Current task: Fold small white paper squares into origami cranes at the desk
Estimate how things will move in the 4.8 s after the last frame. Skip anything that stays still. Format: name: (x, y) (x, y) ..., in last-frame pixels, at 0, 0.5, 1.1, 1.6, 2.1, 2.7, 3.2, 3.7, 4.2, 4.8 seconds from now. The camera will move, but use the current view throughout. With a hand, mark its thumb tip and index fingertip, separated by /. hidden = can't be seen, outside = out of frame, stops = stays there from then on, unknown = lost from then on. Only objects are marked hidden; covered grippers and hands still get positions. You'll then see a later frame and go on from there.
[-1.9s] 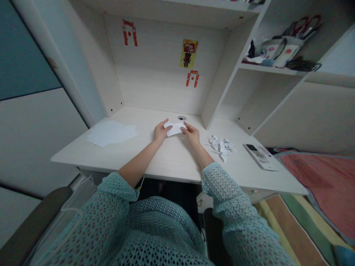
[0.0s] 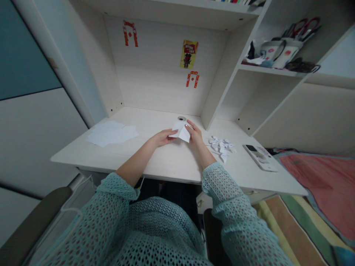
left hand: (178, 132)/(179, 130) (178, 134)/(180, 132) (178, 134)/(180, 131) (178, 131)/(178, 129) (177, 128)/(172, 116) (174, 126)/(173, 127) (171, 125)/(166, 119) (175, 131)/(173, 125) (178, 134)/(178, 131) (180, 130)/(178, 131)
right hand: (185, 126)/(187, 121) (186, 126)/(187, 121) (185, 126)/(186, 121) (184, 127)/(185, 122) (182, 128)/(182, 123) (189, 125)/(191, 122) (182, 128)/(189, 120) (183, 129)/(184, 124) (181, 130)/(180, 128) (183, 127)/(182, 126)

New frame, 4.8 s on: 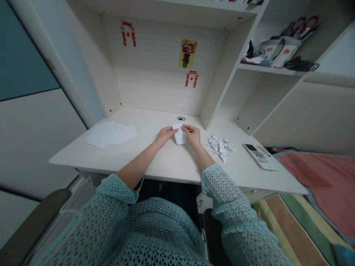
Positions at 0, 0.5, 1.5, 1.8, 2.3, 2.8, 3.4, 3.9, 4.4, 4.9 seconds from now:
small white paper square: (179, 134) (178, 133) (179, 133) (180, 133) (178, 122) (181, 123) (180, 123) (179, 123) stops
left hand: (179, 130)/(177, 131) (178, 129)/(177, 130) (179, 134)/(177, 135) (179, 136)/(178, 136) (176, 128)/(175, 129) (178, 129)/(177, 130) (177, 129)/(176, 130) (175, 128)/(174, 130) stops
right hand: (182, 127)/(181, 126) (182, 127)/(180, 124) (183, 129)/(180, 126) (183, 129)/(179, 127) (178, 129)/(177, 129) (179, 129)/(178, 131) (186, 126)/(186, 129) (188, 125)/(185, 128) (177, 131)/(179, 136) (176, 132)/(177, 136)

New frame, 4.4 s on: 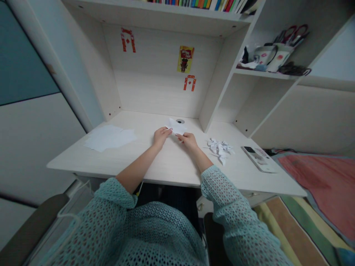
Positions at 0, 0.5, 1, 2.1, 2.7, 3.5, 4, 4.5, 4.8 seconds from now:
left hand: (172, 130)/(171, 130) (172, 129)/(172, 130) (166, 126)/(166, 128) (171, 129)/(171, 129) (170, 131)/(168, 126) unknown
right hand: (176, 135)/(178, 139) (175, 135)/(176, 139) (174, 137)/(175, 140) (184, 129)/(187, 126) (184, 130)/(182, 130) (188, 126)/(186, 127) (186, 128)/(188, 124) (186, 128)/(184, 127) (186, 128)/(184, 127)

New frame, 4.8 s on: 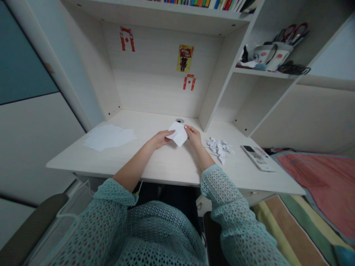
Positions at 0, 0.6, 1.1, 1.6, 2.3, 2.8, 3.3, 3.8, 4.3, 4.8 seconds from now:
right hand: (185, 127)/(183, 127) (183, 128)/(182, 127) (180, 129)/(178, 129) (177, 132)/(175, 131) (179, 130)/(177, 131) (182, 128)/(178, 129) (177, 133)/(177, 129) (176, 134)/(178, 132) (178, 131)/(177, 131) (176, 133)/(177, 134)

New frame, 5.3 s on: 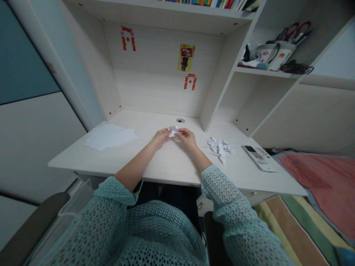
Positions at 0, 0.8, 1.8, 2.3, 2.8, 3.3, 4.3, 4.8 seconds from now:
left hand: (173, 131)/(173, 130) (175, 132)/(175, 132) (177, 134)/(176, 135) stops
right hand: (176, 134)/(177, 131) (178, 132)/(177, 133) (178, 132)/(178, 130) (179, 132)/(178, 134) (178, 132)/(180, 137) (181, 130)/(181, 137) (182, 129)/(182, 134) (182, 129)/(181, 133)

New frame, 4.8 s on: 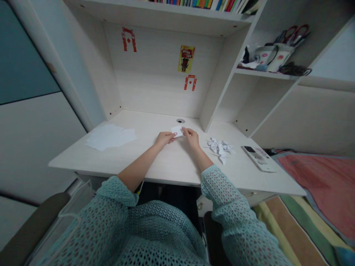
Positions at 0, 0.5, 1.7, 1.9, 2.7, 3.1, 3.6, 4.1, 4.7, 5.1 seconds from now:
left hand: (177, 134)/(177, 137) (176, 132)/(175, 135) (160, 123)/(161, 124) (172, 127)/(173, 130) (178, 136)/(175, 139) (176, 132)/(175, 134) (177, 133)/(172, 128) (172, 130)/(172, 127) (174, 131)/(172, 125) (175, 133)/(176, 130)
right hand: (182, 129)/(181, 133) (178, 133)/(179, 136) (173, 138)/(175, 140) (176, 134)/(176, 137) (180, 132)/(180, 127) (179, 134)/(178, 128) (179, 131)/(178, 129) (176, 136)/(176, 130) (177, 133)/(177, 133) (179, 131)/(179, 134)

